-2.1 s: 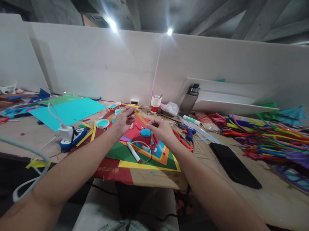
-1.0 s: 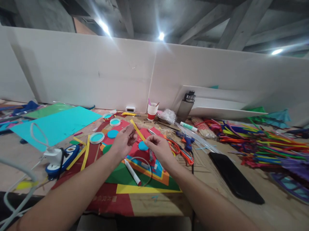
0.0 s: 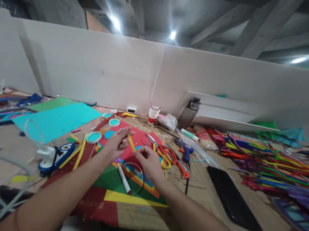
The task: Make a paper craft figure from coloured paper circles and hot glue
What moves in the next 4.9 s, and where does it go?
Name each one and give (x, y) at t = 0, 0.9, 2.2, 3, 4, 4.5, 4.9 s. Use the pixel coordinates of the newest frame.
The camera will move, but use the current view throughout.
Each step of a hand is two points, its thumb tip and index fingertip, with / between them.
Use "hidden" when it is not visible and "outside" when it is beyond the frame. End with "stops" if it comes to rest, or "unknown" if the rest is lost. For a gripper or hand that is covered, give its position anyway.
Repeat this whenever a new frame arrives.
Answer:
short yellow paper strip: (131, 142) (135, 144) (128, 131) stops
large scissors with yellow and red handles: (160, 151) (160, 151) hidden (153, 153) (155, 158) stops

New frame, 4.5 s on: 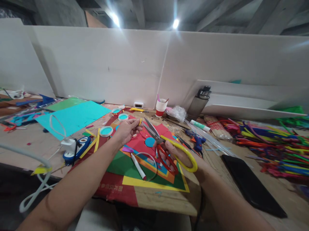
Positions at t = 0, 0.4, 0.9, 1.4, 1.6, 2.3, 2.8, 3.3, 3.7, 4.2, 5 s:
right hand: (164, 142)/(163, 156) (163, 143)/(158, 152) (163, 142)/(157, 151) (163, 143)/(162, 154) (164, 142)/(163, 155) (164, 142)/(163, 155) (164, 142)/(163, 155) (164, 142)/(164, 155) (159, 143)/(156, 148) (160, 144)/(161, 155) (161, 143)/(156, 148)

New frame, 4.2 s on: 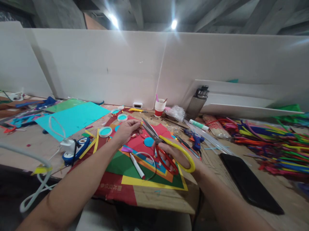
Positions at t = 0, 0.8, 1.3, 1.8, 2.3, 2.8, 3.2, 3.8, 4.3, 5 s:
short yellow paper strip: (141, 125) (141, 126) (141, 126) (143, 128) (144, 129) (147, 128) (146, 131) (144, 126) (142, 128) (149, 134)
large scissors with yellow and red handles: (165, 144) (165, 146) (169, 138) (169, 140) (172, 142) (178, 146) stops
left hand: (142, 123)/(142, 126) (142, 123)/(141, 126) (141, 123)/(140, 127) (143, 124)/(143, 129) (146, 125)/(147, 130) (148, 127)/(148, 129) (144, 123)/(146, 132) (144, 124)/(143, 131) (145, 126)/(145, 131) (150, 134)/(151, 138)
right hand: (158, 143)/(159, 154) (158, 142)/(155, 148) (163, 139)/(164, 141) (172, 143)/(172, 137) (150, 128)/(150, 124) (153, 128)/(153, 129) (149, 135)/(147, 135) (146, 140)/(143, 140) (144, 141)/(142, 143) (152, 131)/(151, 132)

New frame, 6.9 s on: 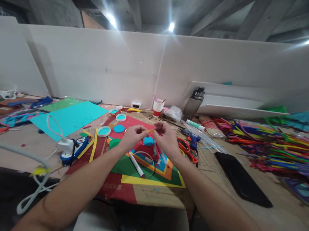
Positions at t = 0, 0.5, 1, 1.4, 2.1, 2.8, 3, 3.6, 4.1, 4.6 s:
short yellow paper strip: (150, 130) (147, 131) (145, 131) (146, 129) (144, 128) (141, 126) (141, 125) (142, 127) stops
large scissors with yellow and red handles: (179, 144) (179, 144) (179, 144) (179, 144) (168, 141) (173, 138) (173, 142) stops
left hand: (150, 131)/(148, 134) (148, 128)/(145, 129) (145, 126)/(144, 127) (148, 127)/(146, 130) (145, 128)/(144, 129) (143, 124)/(140, 127) (143, 124)/(140, 128) (144, 125)/(141, 129) stops
right hand: (154, 130)/(154, 125) (150, 133)/(149, 129) (147, 134)/(149, 127) (148, 133)/(150, 127) (173, 142)/(170, 135) (164, 140)/(165, 142) (166, 139)/(168, 153) (164, 143)/(166, 157) stops

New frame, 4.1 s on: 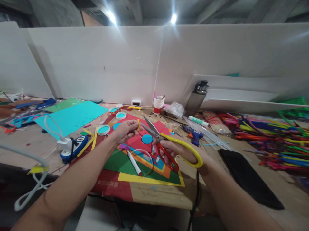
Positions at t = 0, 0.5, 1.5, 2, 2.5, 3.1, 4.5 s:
short yellow paper strip: (139, 125) (139, 126) (140, 127) (140, 127) (139, 126) (142, 126) (146, 137)
large scissors with yellow and red handles: (167, 141) (167, 142) (165, 143) (165, 145) (168, 138) (167, 137) (176, 142)
left hand: (141, 123)/(139, 128) (142, 123)/(139, 128) (142, 127)/(139, 129) (142, 128)/(139, 129) (141, 125)/(139, 128) (145, 126)/(141, 127) (149, 136)/(148, 139)
right hand: (160, 141)/(161, 153) (160, 141)/(163, 155) (159, 143)/(163, 156) (159, 142)/(160, 155) (162, 134)/(166, 149) (169, 140)/(170, 134) (144, 136)/(145, 135)

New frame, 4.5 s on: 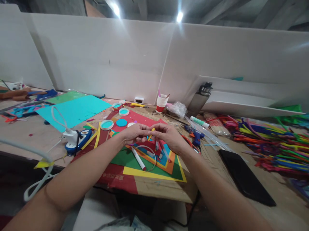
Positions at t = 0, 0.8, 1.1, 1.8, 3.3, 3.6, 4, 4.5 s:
short yellow paper strip: (152, 133) (153, 127) (153, 129) (148, 121) (161, 102) (160, 103) (161, 103) (159, 109)
large scissors with yellow and red handles: (181, 139) (181, 139) (181, 139) (181, 139) (172, 126) (171, 126) (171, 126) (176, 124)
left hand: (155, 132)/(152, 135) (153, 127)/(150, 127) (154, 126)/(150, 127) (145, 118)/(144, 119) (159, 101)/(158, 103) (159, 102)/(158, 104) (160, 103)/(159, 104) (160, 106)/(159, 107)
right hand: (151, 132)/(150, 131) (156, 130)/(158, 132) (156, 133)/(156, 134) (164, 127)/(163, 129) (165, 123)/(162, 121) (164, 123)/(161, 122) (164, 123)/(161, 122) (168, 124)/(166, 122)

